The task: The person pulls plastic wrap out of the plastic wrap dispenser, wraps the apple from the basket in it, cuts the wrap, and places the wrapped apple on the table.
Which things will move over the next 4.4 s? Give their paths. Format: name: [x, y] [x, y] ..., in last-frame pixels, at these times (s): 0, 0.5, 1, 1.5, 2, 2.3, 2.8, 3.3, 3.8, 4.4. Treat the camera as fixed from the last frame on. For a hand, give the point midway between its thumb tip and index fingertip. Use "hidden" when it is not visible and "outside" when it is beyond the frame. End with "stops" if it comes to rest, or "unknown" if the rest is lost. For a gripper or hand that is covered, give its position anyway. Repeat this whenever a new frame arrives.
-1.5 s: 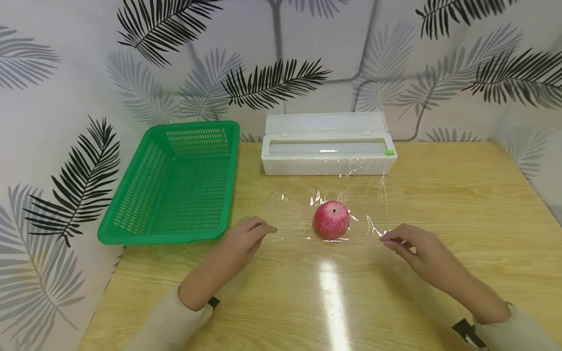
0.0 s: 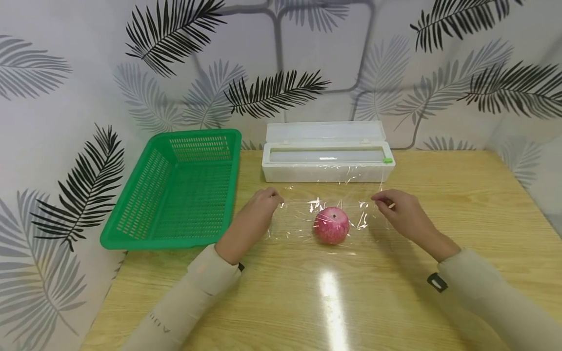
left hand: [278, 203] [280, 209] [282, 221] [287, 225] [287, 226] [293, 218] [323, 224] [329, 219] stops
right hand: [368, 199] [361, 207] [355, 218] [351, 224] [350, 223] [356, 207] [335, 229] [332, 224] [331, 215] [330, 219]

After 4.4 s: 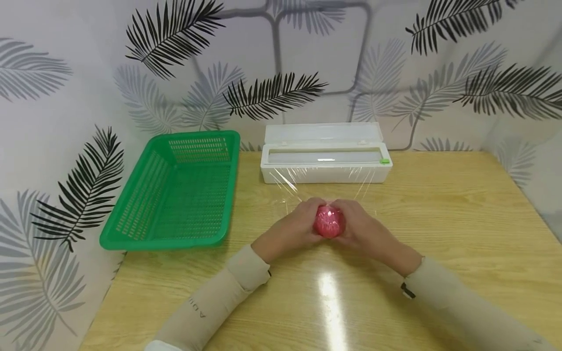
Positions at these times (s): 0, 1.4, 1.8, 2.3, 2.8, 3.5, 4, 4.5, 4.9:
red apple: [329, 220] [330, 206] [331, 201] [334, 196] [334, 193] [333, 190] [331, 183] [331, 178] [331, 175]
clear plastic wrap sheet: [328, 202] [329, 197] [329, 194] [333, 191] [333, 189] [333, 187] [332, 181] [333, 178] [332, 174]
left hand: [326, 218] [325, 205] [326, 201] [329, 196] [330, 194] [331, 191] [329, 184] [325, 180] [324, 174]
right hand: [328, 219] [330, 206] [330, 198] [334, 187] [334, 183] [344, 177] [340, 185] [336, 179] [334, 175]

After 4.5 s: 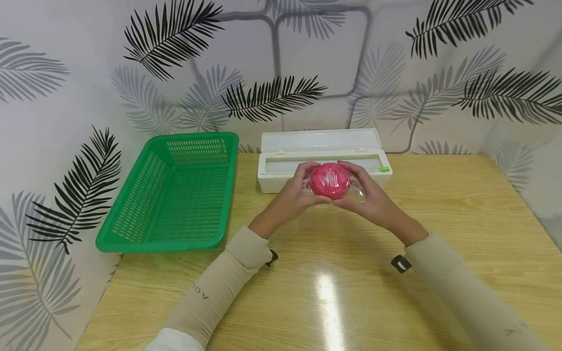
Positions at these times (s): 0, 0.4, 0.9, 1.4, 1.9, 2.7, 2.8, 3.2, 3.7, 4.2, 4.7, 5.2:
red apple: [330, 181] [330, 178] [330, 173] [333, 165] [334, 163] [329, 160] [329, 160] [329, 158] [328, 163] [330, 169] [335, 168] [337, 165]
clear plastic wrap sheet: [332, 181] [331, 177] [330, 173] [330, 167] [333, 164] [328, 161] [329, 161] [329, 159] [328, 163] [328, 167] [335, 168] [337, 166]
left hand: [324, 183] [322, 178] [322, 172] [320, 170] [326, 166] [323, 164] [322, 164] [321, 161] [322, 158] [324, 161] [321, 155] [327, 172]
right hand: [335, 183] [333, 179] [332, 170] [334, 158] [333, 154] [340, 153] [339, 156] [340, 157] [333, 170] [332, 174] [334, 172] [336, 166]

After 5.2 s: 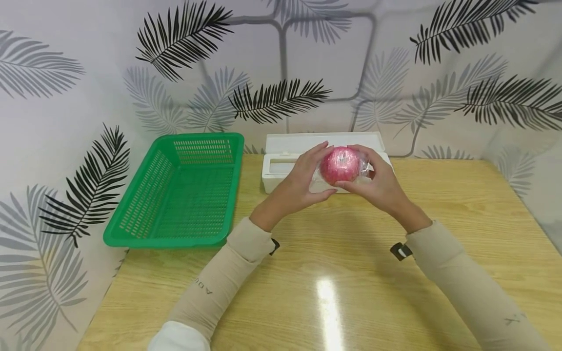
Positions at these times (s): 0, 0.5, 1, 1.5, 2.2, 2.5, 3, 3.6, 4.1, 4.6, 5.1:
right hand: [340, 166] [342, 164] [342, 164] [348, 165] [343, 173] [343, 170] [344, 167] [347, 160] [345, 161] [352, 167] [348, 169]

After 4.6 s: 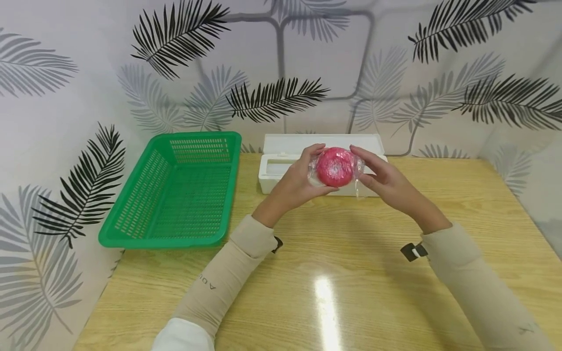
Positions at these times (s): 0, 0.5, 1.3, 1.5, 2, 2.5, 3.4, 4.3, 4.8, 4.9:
right hand: [350, 166] [346, 169] [341, 172] [338, 167] [340, 160] [343, 158] [347, 154] [343, 170] [338, 171] [337, 171]

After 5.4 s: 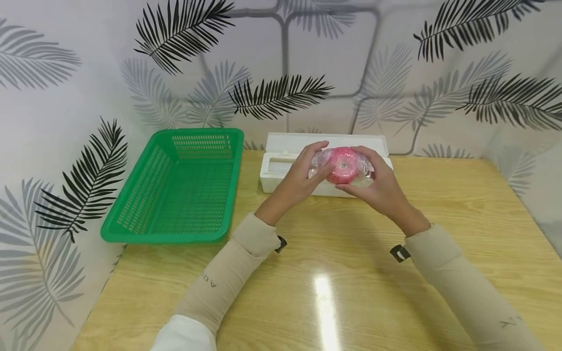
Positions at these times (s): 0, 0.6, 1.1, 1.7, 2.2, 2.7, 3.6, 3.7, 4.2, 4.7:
left hand: [329, 157] [334, 168] [337, 172] [337, 172] [333, 170] [332, 165] [332, 167] stops
right hand: [343, 170] [343, 164] [345, 162] [347, 158] [348, 162] [346, 167] [342, 166] [342, 166] [345, 161] [346, 159]

